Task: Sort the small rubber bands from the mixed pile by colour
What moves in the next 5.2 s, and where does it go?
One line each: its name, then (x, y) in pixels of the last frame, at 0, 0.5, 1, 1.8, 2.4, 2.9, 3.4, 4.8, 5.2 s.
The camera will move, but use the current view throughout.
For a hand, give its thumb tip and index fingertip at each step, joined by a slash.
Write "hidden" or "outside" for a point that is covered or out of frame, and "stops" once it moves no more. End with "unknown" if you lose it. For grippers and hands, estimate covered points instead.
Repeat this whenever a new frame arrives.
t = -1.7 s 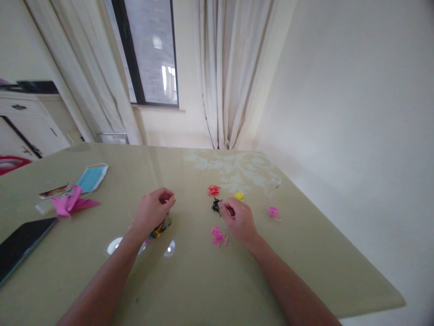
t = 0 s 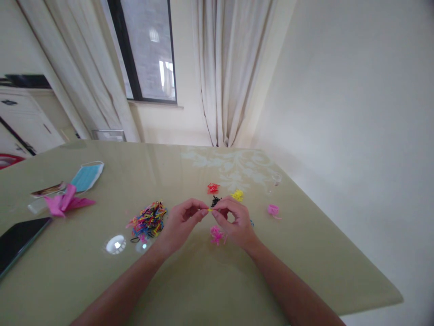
yellow rubber band: (210, 210) (211, 211) (232, 192) (238, 193) hidden hidden hidden hidden hidden
blue rubber band: hidden hidden hidden hidden hidden (192, 204) (210, 213) (219, 207) (238, 209)
left hand: (207, 210)/(207, 210) (206, 210)/(207, 215) (184, 199)/(187, 199) (167, 210)/(171, 212) (172, 203)/(173, 202) (190, 205)/(191, 205) (208, 215)/(211, 211) (205, 209)/(208, 214) (174, 210)/(171, 213)
right hand: (213, 211)/(212, 214) (215, 210)/(214, 217) (232, 193)/(231, 197) (242, 193)/(239, 195) (232, 195)/(231, 198) (217, 204)/(217, 205) (212, 215)/(208, 212) (223, 206)/(220, 207) (241, 208)/(241, 210)

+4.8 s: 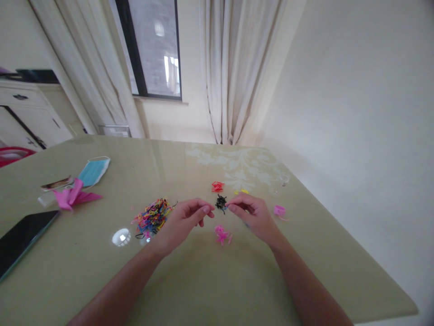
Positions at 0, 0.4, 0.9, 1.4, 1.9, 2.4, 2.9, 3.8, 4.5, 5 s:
blue rubber band: (224, 206) (243, 209) (250, 216) hidden hidden hidden hidden hidden hidden hidden
yellow rubber band: hidden hidden hidden hidden (215, 217) (217, 213) (217, 213) (243, 192) hidden hidden
black rubber band: hidden hidden hidden hidden (177, 204) (177, 204) (177, 204) hidden (213, 215) (224, 209)
left hand: (211, 208)/(213, 213) (179, 208)/(175, 210) (174, 202)/(175, 206) (206, 209)/(208, 206) (216, 214)/(217, 212) (215, 213)/(216, 212) (214, 212)/(213, 211) (174, 203)/(177, 206) (212, 215)/(209, 215) (187, 199)/(189, 199)
right hand: (229, 205)/(226, 207) (246, 208)/(246, 210) (250, 214)/(257, 220) (227, 207)/(229, 209) (211, 219)/(213, 224) (222, 213)/(214, 220) (221, 215)/(219, 219) (247, 191)/(245, 193) (216, 218)/(213, 216) (227, 212)/(224, 210)

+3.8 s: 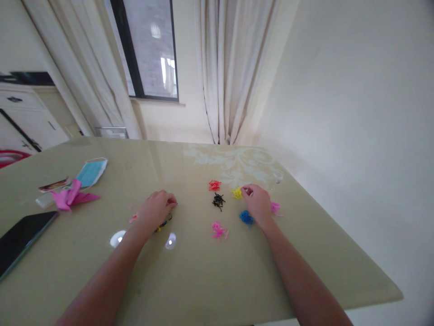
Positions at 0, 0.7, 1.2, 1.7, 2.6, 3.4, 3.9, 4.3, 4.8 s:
black rubber band: hidden (209, 212) (219, 205) (220, 198) hidden hidden hidden hidden hidden
pink rubber band: hidden hidden hidden hidden (180, 195) (209, 208) (211, 214) (213, 221) hidden
left hand: (172, 203)/(174, 205) (208, 212)/(205, 212) (184, 198)/(186, 198) (166, 207)/(170, 211) (180, 194)/(180, 196) (210, 210)/(210, 208) (209, 209)/(210, 214) (210, 218)/(214, 222) (186, 208)/(187, 212)
right hand: (243, 189)/(241, 191) (212, 215)/(209, 213) (223, 208)/(220, 206) (224, 199)/(222, 200) (216, 205)/(213, 206) (212, 210)/(210, 213) (218, 207)/(215, 218) (222, 197)/(221, 211) (223, 198)/(222, 212)

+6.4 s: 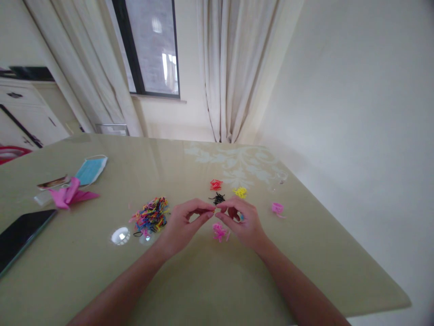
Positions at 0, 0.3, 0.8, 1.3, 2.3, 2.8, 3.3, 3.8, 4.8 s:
yellow rubber band: (216, 211) (215, 211) (223, 203) (243, 191) hidden hidden hidden hidden hidden
red rubber band: hidden hidden hidden hidden (213, 210) (221, 197) (217, 181) hidden hidden
left hand: (213, 213)/(215, 212) (213, 213)/(215, 211) (208, 208)/(209, 206) (189, 203)/(192, 208) (211, 212)/(212, 211) (170, 198)/(170, 198) (164, 198)/(169, 200) (167, 197)/(176, 192) (203, 201)/(203, 199)
right hand: (217, 213)/(216, 209) (220, 212)/(217, 213) (228, 202)/(226, 203) (245, 188)/(244, 191) (217, 209)/(215, 210) (224, 199)/(222, 200) (220, 179)/(218, 182) (225, 189)/(222, 190) (207, 203)/(205, 203)

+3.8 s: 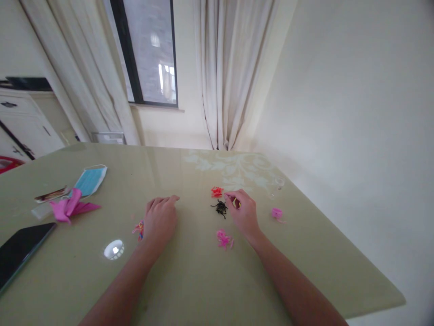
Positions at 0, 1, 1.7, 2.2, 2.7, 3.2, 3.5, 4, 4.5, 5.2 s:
black rubber band: hidden (207, 208) (222, 197) (221, 202) hidden hidden hidden hidden hidden hidden
red rubber band: hidden hidden hidden hidden (204, 207) (207, 212) (209, 209) (210, 205) (217, 188) hidden
left hand: (170, 206)/(178, 200) (207, 208)/(206, 207) (193, 208)/(194, 207) (178, 210)/(178, 212) (202, 209)/(202, 209) (208, 213)/(208, 212) (208, 211)/(209, 211) (200, 207)/(202, 208) (180, 209)/(183, 211) (204, 208)/(204, 205)
right hand: (227, 196)/(224, 197) (211, 210)/(208, 211) (226, 197)/(222, 200) (224, 202)/(220, 203) (206, 214)/(206, 207) (208, 214)/(206, 213) (211, 210)/(207, 212) (215, 205)/(213, 209) (220, 186)/(217, 190) (209, 210)/(209, 208)

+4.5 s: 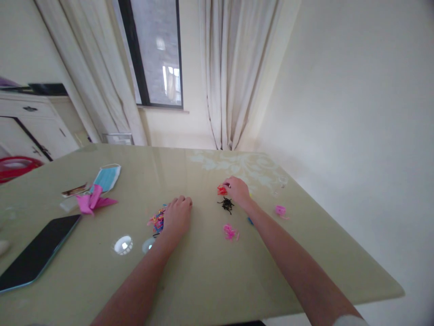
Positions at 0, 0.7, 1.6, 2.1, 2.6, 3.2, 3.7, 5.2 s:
black rubber band: hidden (212, 203) (220, 209) (220, 204) (228, 197) hidden hidden hidden
left hand: (189, 205)/(191, 208) (212, 204)/(212, 202) (217, 211)/(213, 206) (214, 206)/(212, 204) (183, 205)/(184, 205) (187, 196)/(189, 192) (216, 207)/(212, 205) (220, 208)/(220, 207)
right hand: (225, 185)/(223, 188) (217, 206)/(216, 204) (224, 209)/(223, 210) (226, 204)/(226, 206) (231, 194)/(229, 197) (226, 198)/(222, 199) (215, 207)/(211, 205) (223, 206)/(222, 207)

